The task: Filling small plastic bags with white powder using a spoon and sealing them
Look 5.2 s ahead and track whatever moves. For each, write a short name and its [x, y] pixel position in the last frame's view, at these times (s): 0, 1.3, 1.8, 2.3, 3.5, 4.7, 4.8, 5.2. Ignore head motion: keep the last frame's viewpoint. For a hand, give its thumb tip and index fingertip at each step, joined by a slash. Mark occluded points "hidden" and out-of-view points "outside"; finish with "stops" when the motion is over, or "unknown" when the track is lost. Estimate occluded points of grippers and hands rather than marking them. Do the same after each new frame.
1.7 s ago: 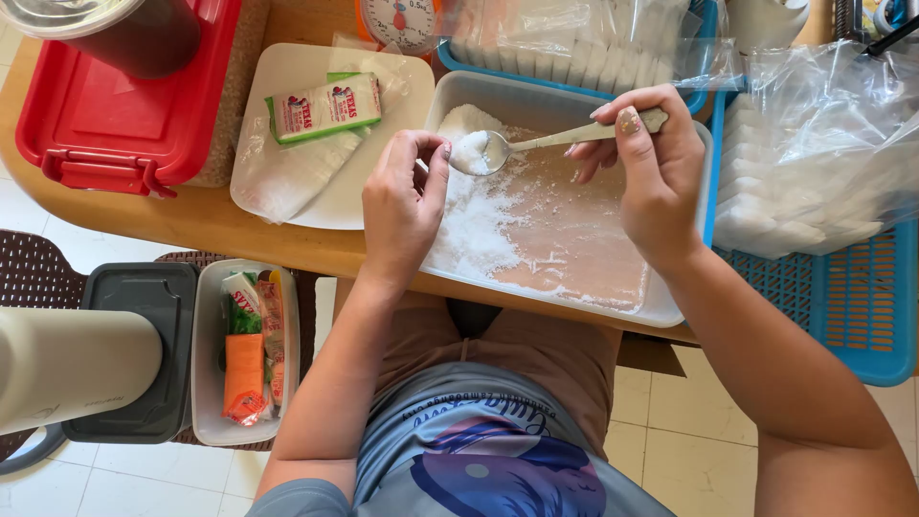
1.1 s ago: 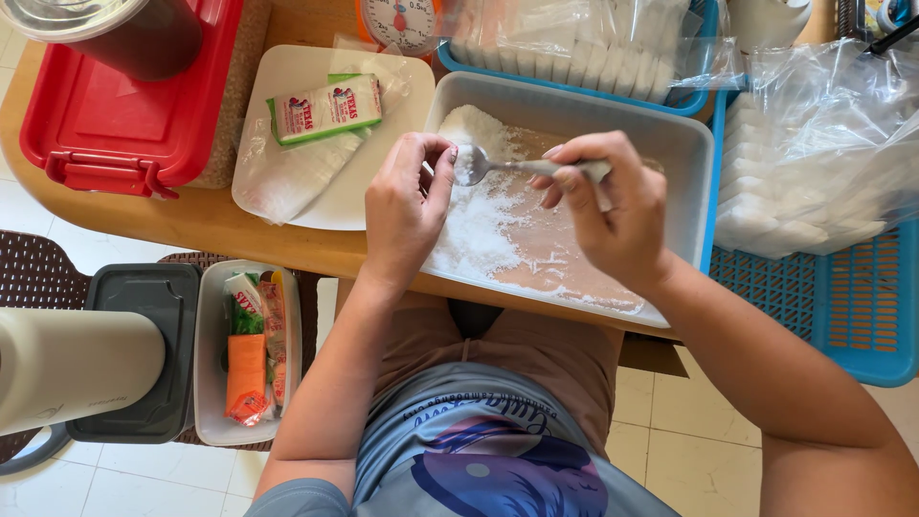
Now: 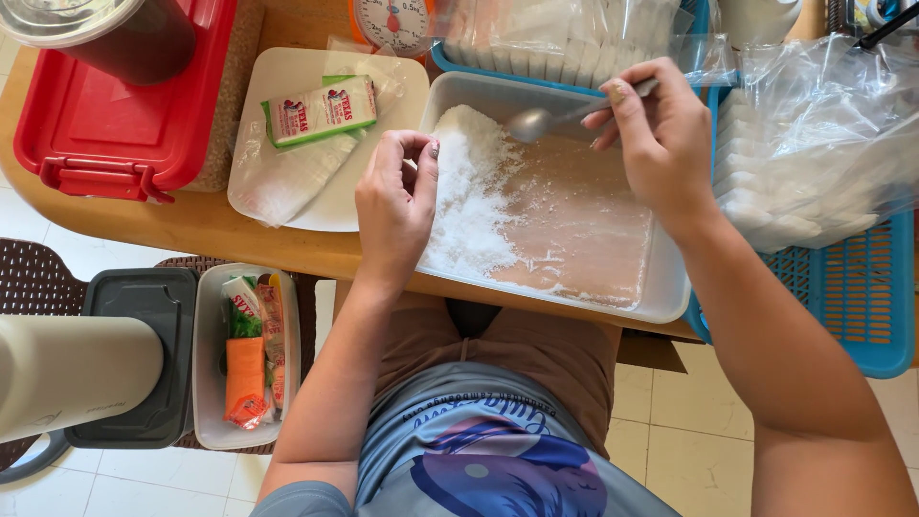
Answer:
metal spoon: [577, 111] [561, 103] [547, 132] [534, 144] [553, 107] [548, 123] [548, 120] [567, 120]
right hand: [614, 83]/[613, 96] [631, 71]/[616, 84] [621, 94]/[604, 107] [594, 127]/[581, 128] [616, 109]/[607, 109] [595, 94]/[580, 105] [605, 85]/[590, 99] [647, 78]/[633, 88]

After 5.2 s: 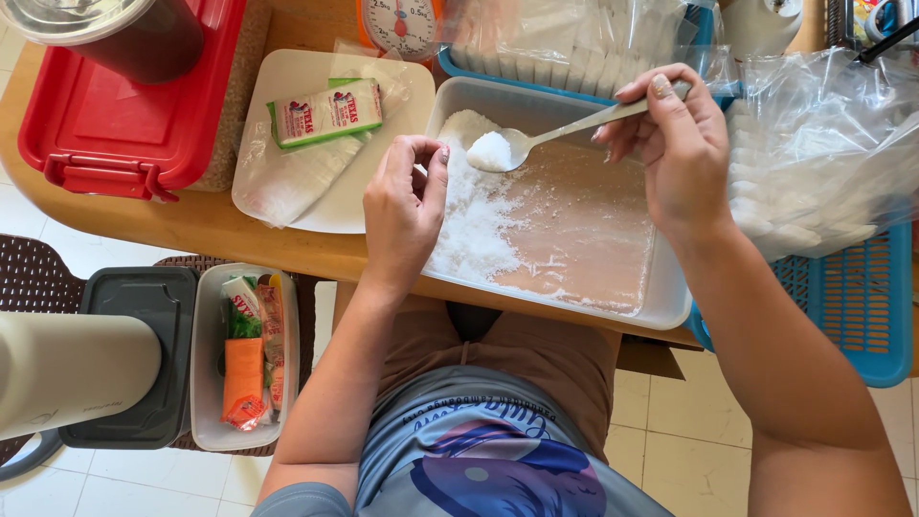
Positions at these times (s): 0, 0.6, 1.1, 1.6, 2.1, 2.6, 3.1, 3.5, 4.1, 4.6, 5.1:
metal spoon: [574, 126] [543, 148] [502, 178] [479, 179] [562, 123] [540, 132] [539, 126] [568, 111] [544, 141] [518, 163] [468, 186]
small clear plastic bag: [425, 168] [428, 168] [426, 168] [412, 167] [414, 167] [415, 167] [417, 167] [417, 167] [420, 168] [424, 169] [404, 167]
left hand: [442, 156]/[440, 157] [441, 156]/[442, 155] [436, 151]/[438, 155] [413, 149]/[418, 150] [428, 150]/[428, 156] [428, 147]/[426, 152] [428, 148]/[427, 151] [433, 153]/[431, 155] [433, 153]/[434, 156] [434, 150]/[435, 155] [405, 148]/[410, 149]
right hand: [655, 87]/[640, 96] [600, 134]/[585, 133] [517, 200]/[521, 184] [512, 216]/[492, 207] [583, 124]/[586, 118] [569, 124]/[556, 129] [578, 109]/[560, 108] [644, 88]/[628, 90] [621, 117]/[599, 123] [569, 163]/[552, 158] [501, 227]/[482, 211]

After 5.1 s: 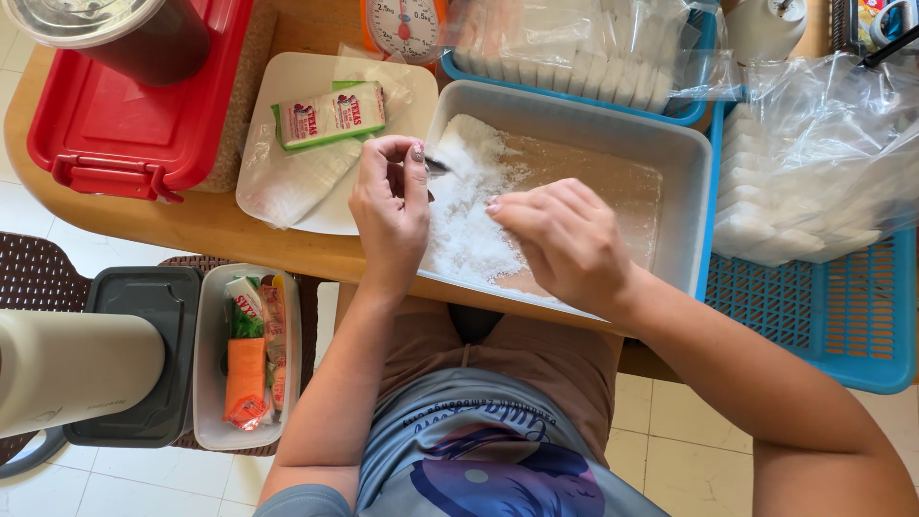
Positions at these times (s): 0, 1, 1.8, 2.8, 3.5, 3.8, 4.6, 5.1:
metal spoon: [471, 188] [567, 132] [558, 120] [526, 160] [493, 190] [475, 188] [573, 149] [555, 167]
small clear plastic bag: [408, 168] [419, 168] [420, 169] [425, 169] [431, 172] [412, 167] [383, 128] [404, 115]
left hand: [409, 149]/[414, 151] [436, 153]/[434, 159] [436, 155]/[436, 159] [439, 156]/[439, 160] [447, 156]/[449, 159] [424, 151]/[427, 148] [322, 57]/[321, 37] outside/[293, 17]
right hand: [504, 228]/[485, 213] [607, 107]/[599, 116] [620, 91]/[601, 104] [592, 151]/[573, 147] [518, 218]/[511, 198] [506, 237]/[491, 220] [606, 118]/[594, 123] [582, 156]/[624, 178]

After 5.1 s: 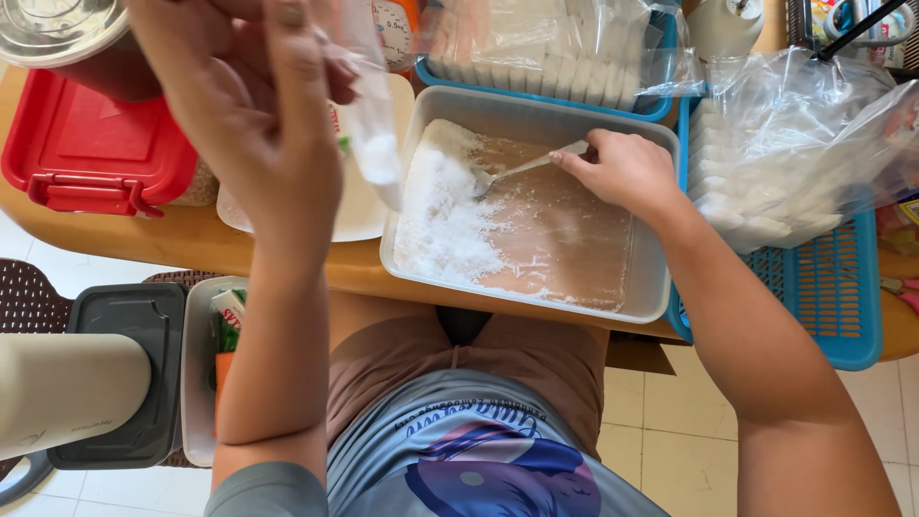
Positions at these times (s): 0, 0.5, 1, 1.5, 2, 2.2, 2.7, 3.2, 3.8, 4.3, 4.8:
metal spoon: [528, 164] [508, 174] stops
small clear plastic bag: [370, 115] [535, 121] [515, 123] [530, 230] [504, 219] [536, 194] [541, 164] [542, 169] [552, 185] [501, 190] [414, 234]
left hand: outside/[257, 25] [513, 55]/[511, 20] [534, 188]/[496, 98] [509, 175]/[516, 132] [483, 164]/[497, 165] [513, 189]/[506, 191] [526, 205]/[523, 207] [531, 216]/[522, 224] [549, 258]/[542, 227] [466, 236]/[489, 240] [381, 257]/[373, 282]
right hand: [557, 154]/[599, 173] [481, 250]/[499, 190] [503, 213]/[502, 196] [496, 242]/[499, 232] [511, 220]/[510, 166] [523, 192]/[539, 181] [587, 125]/[586, 116] [610, 102]/[587, 89] [625, 99]/[601, 93] [613, 123]/[616, 121] [535, 153]/[522, 136]

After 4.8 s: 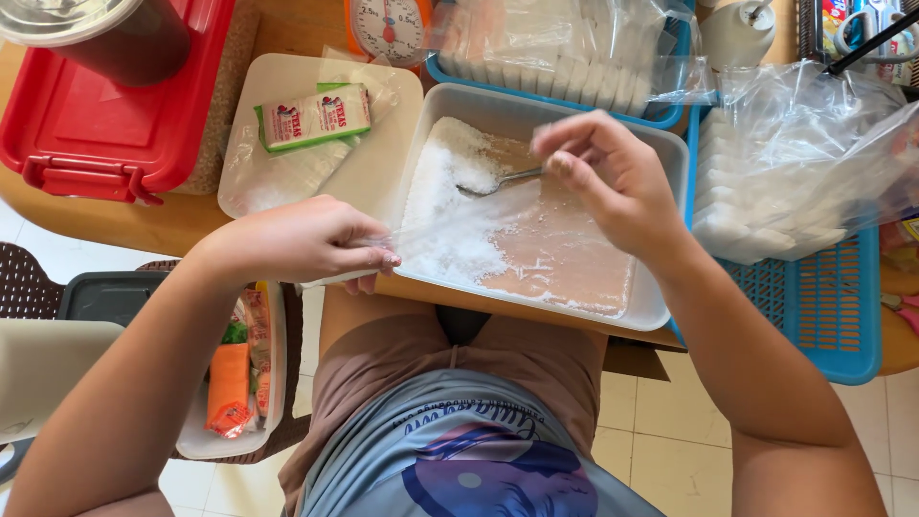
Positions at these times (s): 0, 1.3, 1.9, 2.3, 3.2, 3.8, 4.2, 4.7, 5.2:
small clear plastic bag: [424, 234] [415, 237] [412, 236] [413, 237] [414, 238] [411, 236] [393, 223] [508, 164] [568, 184]
left hand: [388, 257]/[379, 282] [362, 253]/[353, 233] [375, 250]/[354, 227] [371, 246]/[355, 229] [373, 244]/[357, 232] [367, 242]/[348, 234] [359, 244]/[353, 267] [498, 206]/[525, 200] [554, 240]/[574, 224]
right hand: [551, 157]/[538, 139] [480, 240]/[493, 238] [468, 244]/[482, 243] [468, 244]/[480, 242] [466, 247]/[477, 244] [467, 247]/[474, 238] [503, 190]/[497, 188] [593, 207]/[532, 127] [602, 128]/[597, 144]

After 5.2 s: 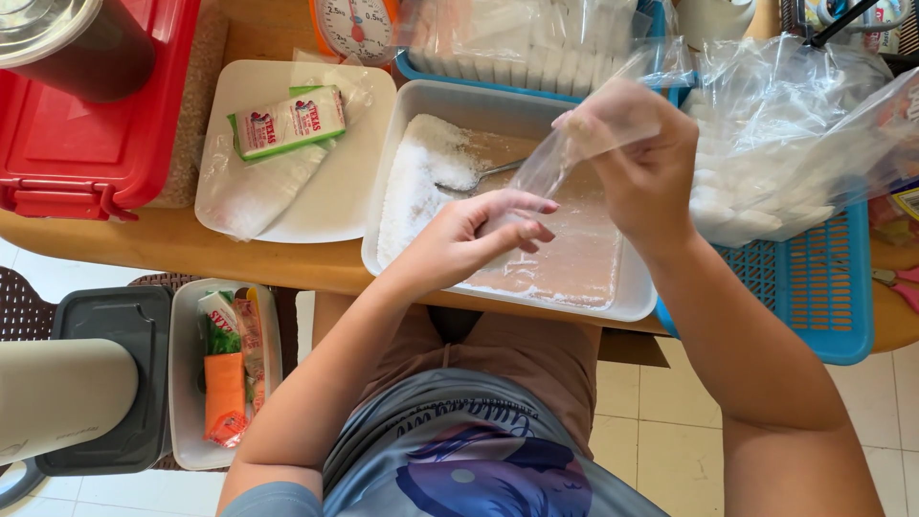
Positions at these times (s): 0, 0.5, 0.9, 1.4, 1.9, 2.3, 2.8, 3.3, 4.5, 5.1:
small clear plastic bag: [543, 172] [467, 179] [461, 156] [469, 160] [466, 157] [462, 158] [512, 193] [477, 192] [380, 238] [381, 237]
left hand: [533, 230]/[554, 213] [415, 128]/[501, 118] [457, 163]/[476, 113] [487, 188]/[490, 127] [486, 195]/[477, 150] [471, 186]/[469, 156] [506, 238]/[492, 226] [451, 243]/[446, 242] [331, 251]/[329, 263] [330, 242]/[298, 249]
right hand: [572, 114]/[569, 131] [528, 183]/[489, 162] [485, 220]/[489, 220] [483, 243]/[475, 243] [478, 233]/[494, 231] [474, 234]/[505, 231] [582, 107]/[571, 117] [568, 141]/[556, 126] [462, 239]/[469, 235] [460, 240]/[465, 235]

